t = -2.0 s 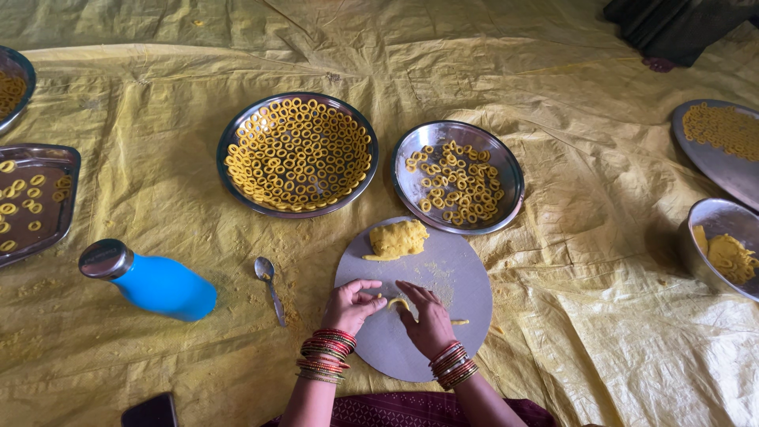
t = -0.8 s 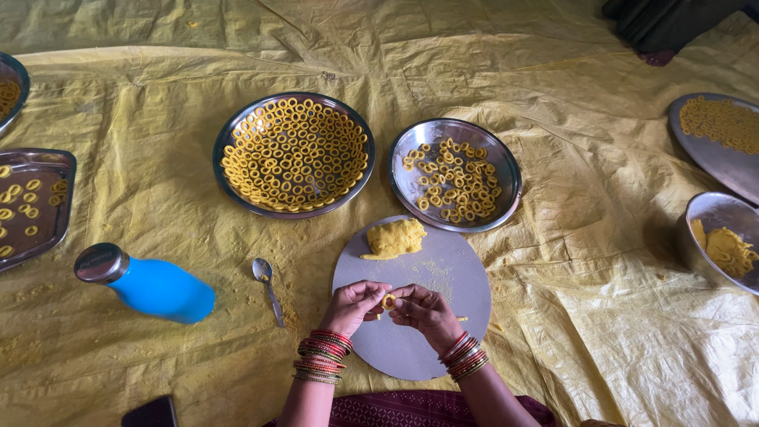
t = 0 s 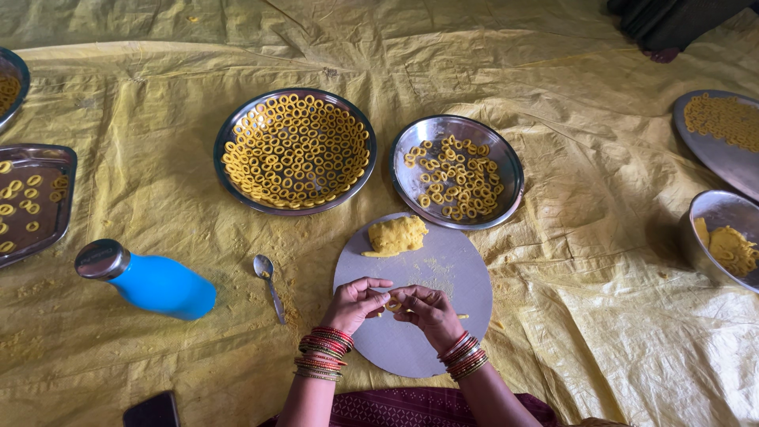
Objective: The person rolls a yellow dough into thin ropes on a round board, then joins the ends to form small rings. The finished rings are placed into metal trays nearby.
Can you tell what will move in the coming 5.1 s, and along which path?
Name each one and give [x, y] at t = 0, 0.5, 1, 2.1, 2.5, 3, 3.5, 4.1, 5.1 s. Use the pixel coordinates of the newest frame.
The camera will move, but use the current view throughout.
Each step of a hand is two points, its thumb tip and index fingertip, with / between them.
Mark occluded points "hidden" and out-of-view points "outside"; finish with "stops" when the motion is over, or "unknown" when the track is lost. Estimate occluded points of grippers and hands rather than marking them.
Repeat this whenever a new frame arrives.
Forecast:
yellow dough rope: [463, 317] [463, 317] [463, 317] [463, 317] [463, 317] [406, 308] [406, 301] [398, 293] [402, 303]
small yellow dough ring: [390, 301] [392, 300] [391, 300] [392, 302] [399, 318] hidden hidden hidden hidden
left hand: [386, 297]/[390, 287] [389, 302]/[392, 290] [388, 303]/[390, 289] [386, 304]/[386, 285] [371, 299]/[366, 291] [381, 312]/[374, 305] [389, 297]/[386, 288] [377, 283]/[381, 279] [385, 290]/[385, 280]
right hand: [403, 298]/[394, 297] [402, 301]/[396, 294] [398, 305]/[394, 292] [402, 301]/[395, 294] [408, 305]/[401, 296] [423, 284]/[417, 270] [397, 314]/[400, 286] [398, 301]/[399, 291] [392, 305]/[390, 292]

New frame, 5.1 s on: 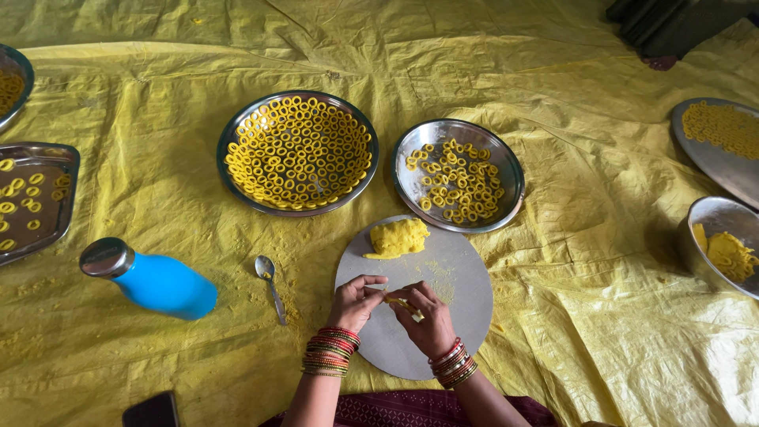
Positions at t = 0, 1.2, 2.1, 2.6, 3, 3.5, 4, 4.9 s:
left hand: [385, 292]/[386, 282] [387, 301]/[386, 288] [388, 301]/[393, 290] [385, 305]/[386, 295] [383, 304]/[377, 297] [386, 299]/[377, 288] [392, 322]/[381, 302] [382, 329]/[375, 315]
right hand: [392, 307]/[390, 294] [406, 301]/[403, 280] [407, 294]/[394, 294] [403, 309]/[398, 309] [467, 262]/[466, 245] [417, 277]/[426, 259] [424, 270]/[426, 258] [422, 330]/[448, 292]

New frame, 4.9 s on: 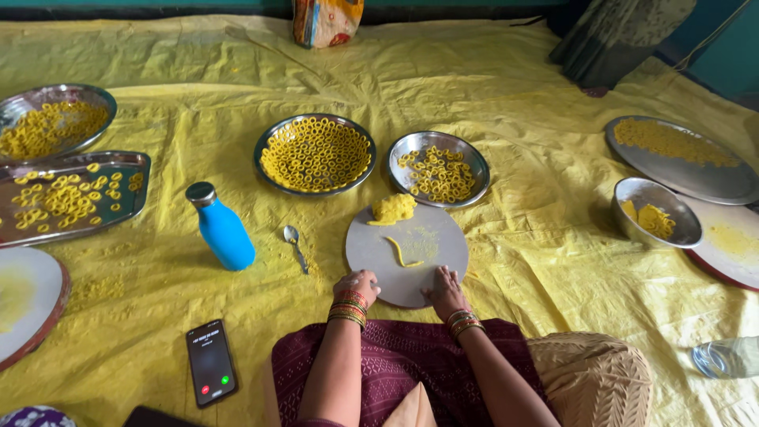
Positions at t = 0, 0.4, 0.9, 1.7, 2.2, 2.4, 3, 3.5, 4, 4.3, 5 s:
black smartphone: [211, 363] [211, 363] [211, 363] [211, 363] [211, 363] [211, 363] [211, 363] [211, 363] [222, 359] [240, 372] [242, 376]
left hand: [382, 286]/[376, 278] [387, 293]/[379, 269] [381, 307]/[376, 301] [391, 312]/[382, 304] [393, 310]/[384, 301] [393, 307]/[381, 298] [334, 263]/[321, 269] [242, 342]/[158, 336] [249, 352]/[189, 340] [244, 368]/[203, 347] [385, 284]/[373, 266]
right hand: [413, 282]/[433, 255] [420, 266]/[462, 245] [416, 237]/[477, 219] [427, 271]/[480, 256] [418, 236]/[470, 219] [420, 243]/[470, 230] [431, 273]/[474, 253] [424, 263]/[461, 245] [423, 266]/[458, 248] [423, 267]/[458, 250] [423, 266]/[464, 247]

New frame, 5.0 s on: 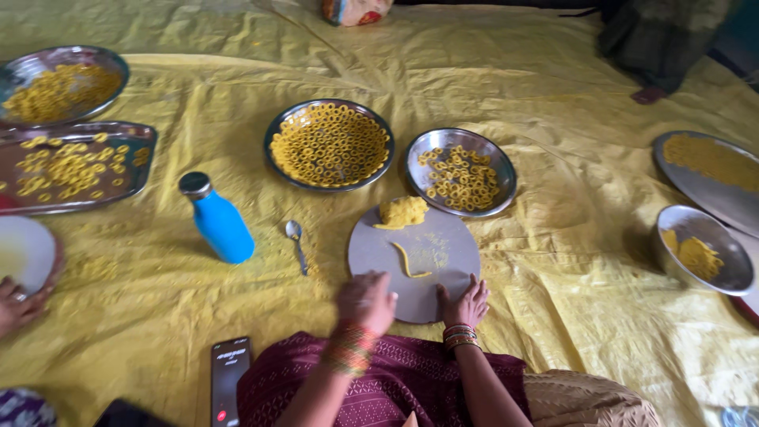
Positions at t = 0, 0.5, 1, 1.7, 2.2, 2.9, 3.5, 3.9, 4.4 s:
left hand: [389, 294]/[379, 273] [399, 341]/[395, 316] [402, 338]/[399, 318] [406, 339]/[403, 321] [411, 339]/[407, 322] [408, 338]/[407, 314] [407, 341]/[403, 309] [404, 339]/[400, 311] [404, 338]/[400, 317]
right hand: [433, 277]/[480, 261] [431, 256]/[487, 235] [432, 257]/[484, 236] [434, 243]/[486, 227] [427, 251]/[483, 224] [430, 281]/[428, 255] [410, 274]/[417, 243] [410, 272]/[423, 242] [398, 277]/[419, 247]

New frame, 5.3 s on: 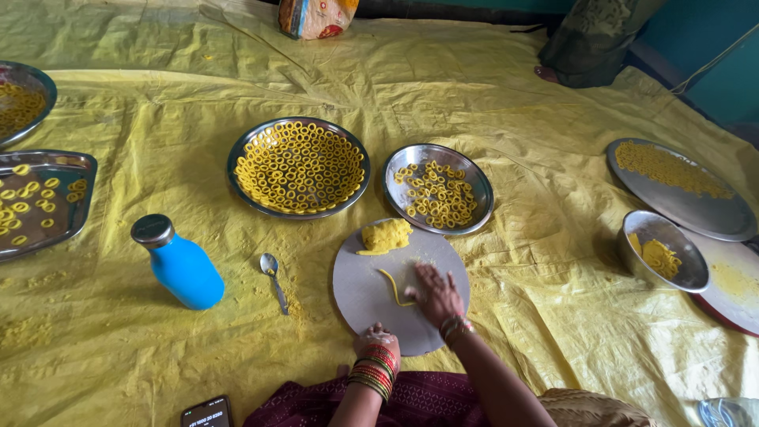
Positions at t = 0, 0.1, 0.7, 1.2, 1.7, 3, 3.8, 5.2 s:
left hand: [390, 361]/[386, 340] [390, 360]/[385, 339] [392, 343]/[381, 336] [209, 408]/[173, 397] [205, 419]/[179, 391] [200, 416]/[184, 383] [369, 353]/[368, 318] [378, 334]/[364, 329]
right hand: [395, 285]/[410, 252] [401, 266]/[421, 239] [410, 314]/[423, 281] [417, 308]/[417, 286] [416, 315]/[417, 284] [416, 317]/[415, 286] [412, 291]/[420, 265] [415, 308]/[413, 295]

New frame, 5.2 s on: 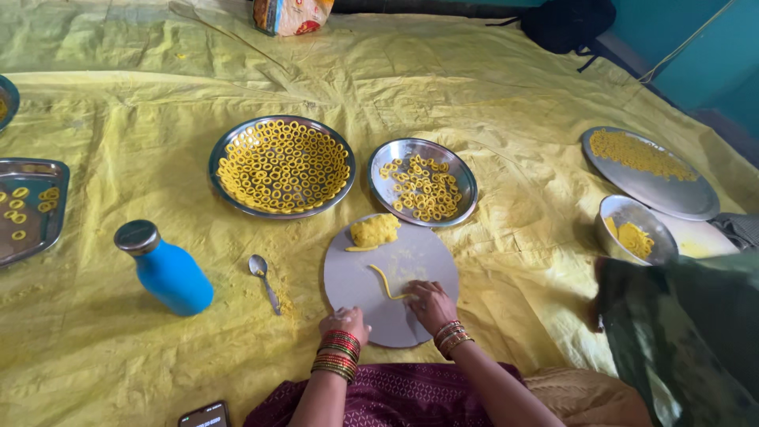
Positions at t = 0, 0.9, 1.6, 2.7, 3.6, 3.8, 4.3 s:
yellow dough rope: [387, 287] [345, 278] [329, 275] stops
left hand: [369, 328]/[355, 325] [354, 274]/[357, 274] [337, 273]/[339, 269] [336, 269]/[335, 262] [335, 273]/[334, 265] stops
right hand: [405, 300]/[402, 288] [382, 338]/[385, 305] [382, 300]/[402, 262] [365, 318]/[376, 280] [376, 328]/[397, 286] [383, 331]/[406, 290] [385, 334]/[400, 287]

